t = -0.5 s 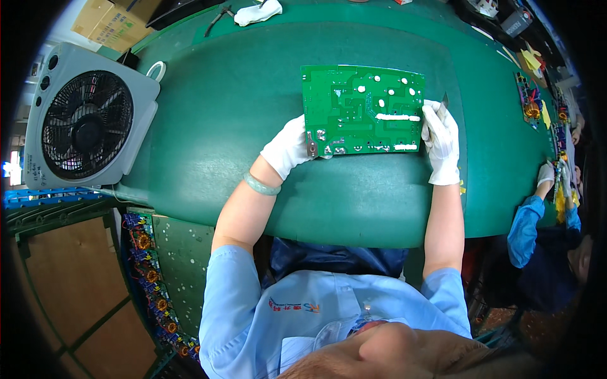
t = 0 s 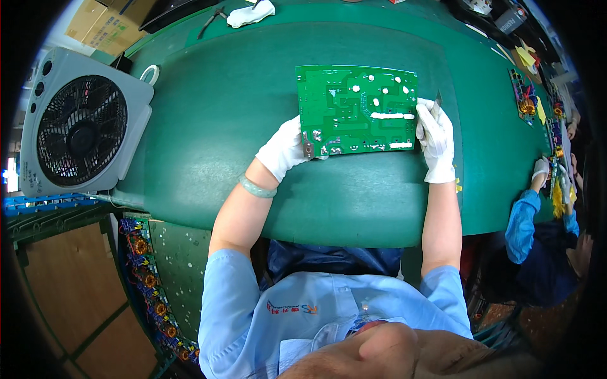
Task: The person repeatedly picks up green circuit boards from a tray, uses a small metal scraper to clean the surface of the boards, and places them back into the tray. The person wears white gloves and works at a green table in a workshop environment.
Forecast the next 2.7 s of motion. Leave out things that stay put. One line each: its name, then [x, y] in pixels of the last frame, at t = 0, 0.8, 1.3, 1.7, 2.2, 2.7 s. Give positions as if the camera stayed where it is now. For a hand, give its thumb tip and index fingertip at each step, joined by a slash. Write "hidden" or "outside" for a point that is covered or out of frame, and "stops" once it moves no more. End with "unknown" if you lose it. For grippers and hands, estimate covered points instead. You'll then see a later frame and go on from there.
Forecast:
green circuit board: [358, 110] [357, 112] [360, 111] [360, 111] [349, 90] [161, 292]
left hand: [309, 110]/[326, 115] [313, 114]/[327, 114] [314, 112]/[329, 114] [314, 112]/[329, 114] [298, 102]/[313, 93] [160, 296]/[143, 283]
right hand: [419, 105]/[413, 102] [421, 107]/[417, 104] [423, 106]/[418, 104] [423, 107]/[418, 105] [425, 101]/[416, 98] [432, 106]/[423, 97]

